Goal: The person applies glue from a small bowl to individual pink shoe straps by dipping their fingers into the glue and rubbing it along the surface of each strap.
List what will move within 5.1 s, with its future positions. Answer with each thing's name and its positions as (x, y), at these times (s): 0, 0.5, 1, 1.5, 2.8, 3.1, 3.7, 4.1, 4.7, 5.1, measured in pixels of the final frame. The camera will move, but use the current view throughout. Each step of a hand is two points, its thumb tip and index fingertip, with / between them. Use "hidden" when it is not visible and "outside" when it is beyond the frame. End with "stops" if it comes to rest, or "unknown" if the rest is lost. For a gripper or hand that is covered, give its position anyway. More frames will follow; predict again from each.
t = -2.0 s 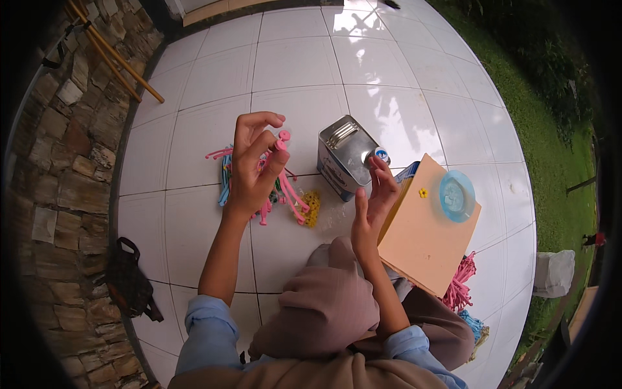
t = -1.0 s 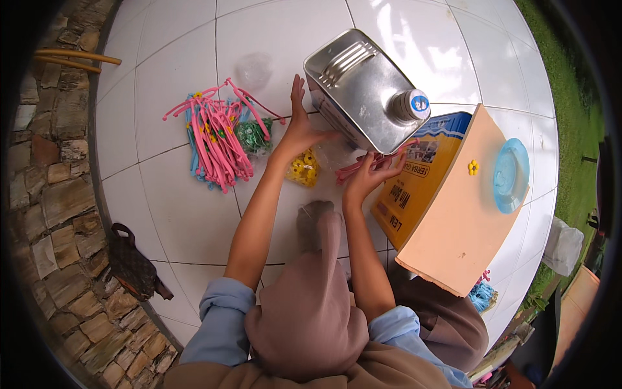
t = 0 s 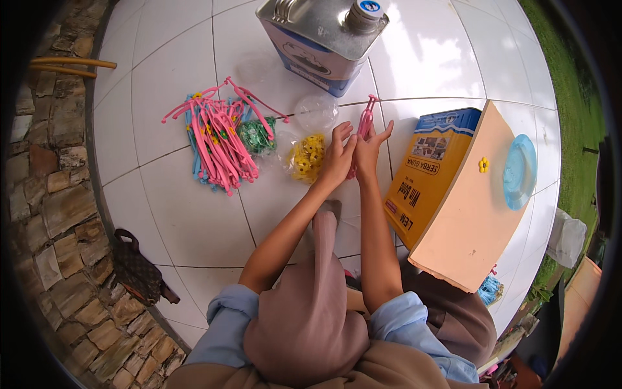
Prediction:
pink shoe strap: (364, 126) (364, 165) stops
pink shoe strap: hidden hidden hidden hidden (539, 280) (529, 257) (549, 285) (562, 290) (559, 288) (523, 280)
pink shoe strap: hidden hidden hidden hidden (544, 264) (532, 253) (545, 285) (544, 281) (540, 285) (558, 270)
left hand: (355, 136)/(348, 122) (400, 146)/(403, 126) (495, 254)/(496, 242) (455, 233)/(462, 216) (555, 268)/(547, 265) (543, 262)/(539, 253) (558, 292)/(561, 280) (535, 282)/(531, 265) (561, 294)/(565, 297) (578, 241)/(580, 237)
right hand: (357, 133)/(391, 120) (390, 177)/(416, 134) (481, 260)/(489, 240) (463, 240)/(479, 230) (545, 271)/(556, 270) (518, 255)/(547, 254) (546, 272)/(564, 266) (572, 287)/(573, 282) (562, 265)/(566, 262) (531, 271)/(530, 272)

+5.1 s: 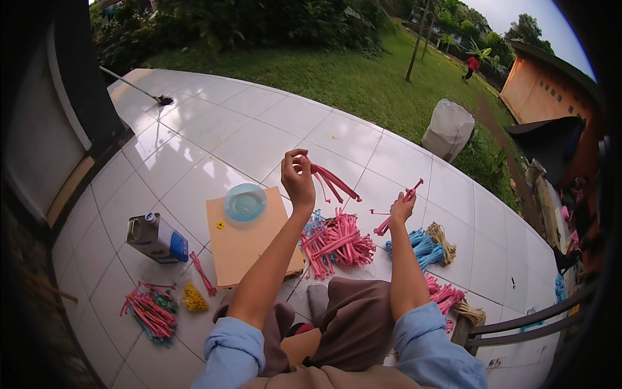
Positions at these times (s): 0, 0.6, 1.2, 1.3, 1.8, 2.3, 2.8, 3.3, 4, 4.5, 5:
pink shoe strap: (399, 206) (348, 176) (310, 189) (312, 188) (313, 168) (290, 179) (275, 199) (313, 190) (270, 223) stops
left hand: (298, 158)/(301, 155) (346, 182)/(341, 175) (302, 203)/(299, 164) (303, 205)/(301, 190) (279, 192)/(276, 199) (299, 205)/(294, 196) (249, 183)/(257, 185) (263, 217)/(228, 185) (249, 231)/(252, 230) (248, 242)/(258, 229) (267, 251)/(268, 231)
right hand: (393, 196)/(397, 196) (351, 179)/(342, 162) (315, 191)/(313, 132) (318, 195)/(319, 132) (350, 166)/(388, 116) (297, 191)/(285, 186) (291, 210)/(289, 196) (313, 187)/(312, 173) (289, 227)/(275, 206) (285, 227)/(283, 208) (283, 226)/(283, 208)

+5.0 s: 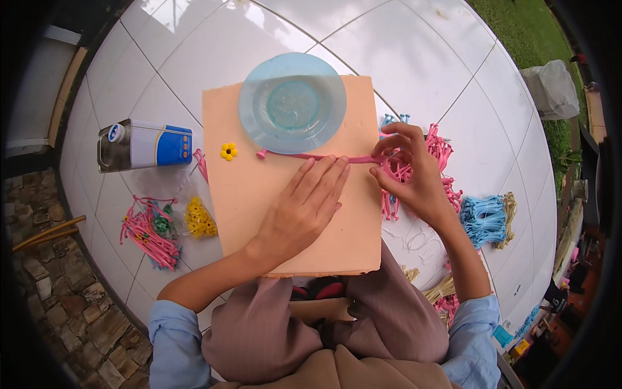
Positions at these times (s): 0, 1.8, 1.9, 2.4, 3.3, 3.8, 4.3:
pink shoe strap: (355, 159) (358, 161) (357, 161) (351, 162) (338, 164) (350, 161) (350, 162)
left hand: (329, 203)/(341, 170) (337, 217)/(339, 165) (336, 218)/(338, 165) (337, 215)/(336, 164) stops
right hand: (375, 169)/(385, 130) (377, 181)/(400, 155) (380, 180)/(407, 158) (381, 184)/(359, 159) (347, 148)/(300, 115) (388, 160)/(358, 142) (389, 169)/(359, 160)

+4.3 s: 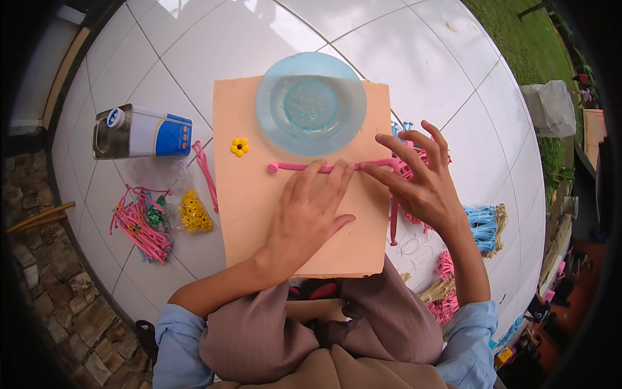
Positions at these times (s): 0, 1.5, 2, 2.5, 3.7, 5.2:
pink shoe strap: (360, 166) (526, 293) (525, 261) (514, 306) (379, 177) (376, 176)
left hand: (345, 217)/(348, 166) (490, 320)/(495, 349) (525, 281)/(520, 273) (540, 285)/(547, 251) (314, 185)/(332, 176) (314, 187)/(331, 180)
right hand: (396, 176)/(369, 166) (571, 302)/(580, 222) (517, 307)/(526, 235) (556, 318)/(576, 271) (402, 142)/(389, 128) (393, 167)/(425, 137)

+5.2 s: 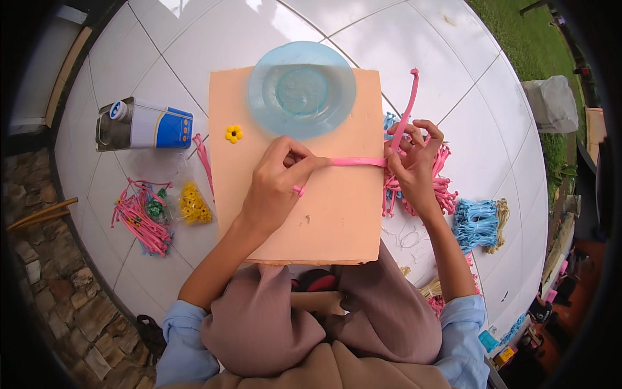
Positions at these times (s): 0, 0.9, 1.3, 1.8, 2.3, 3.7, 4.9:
pink shoe strap: (371, 161) (29, 203) (204, 176) (206, 166) stops
pink shoe strap: hidden hidden hidden hidden hidden (540, 226) (477, 277)
right hand: (387, 151)/(418, 120) (99, 229)/(139, 150) (202, 182)/(213, 163) (196, 185)/(204, 163) (498, 161)/(512, 138) (555, 251)/(552, 225) (483, 284)/(495, 232)

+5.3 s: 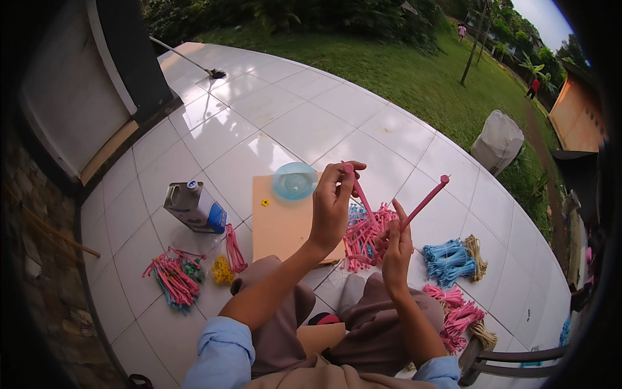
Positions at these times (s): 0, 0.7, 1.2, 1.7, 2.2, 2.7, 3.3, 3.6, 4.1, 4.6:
translucent blue bowl: (294, 181) (294, 181) (294, 181) (294, 181) (294, 181) (294, 181) (294, 181) (297, 181) (316, 189) (317, 191)
pink shoe strap: (379, 226) (366, 206) (336, 218) (335, 213) (334, 215) (336, 215) (329, 213) stops
left hand: (352, 171)/(360, 169) (298, 200)/(293, 197) (288, 229)/(305, 220) (287, 226)/(303, 217) (284, 227)/(304, 219) (296, 233)/(310, 220) (301, 234)/(316, 215) stops
right hand: (395, 220)/(394, 203) (383, 189)/(375, 176) (347, 204)/(344, 199) (342, 200)/(342, 197) (343, 201)/(342, 198) (342, 201)/(352, 186) (332, 203)/(321, 184) (319, 201)/(307, 188) (340, 205)/(326, 188) (339, 205)/(324, 195)

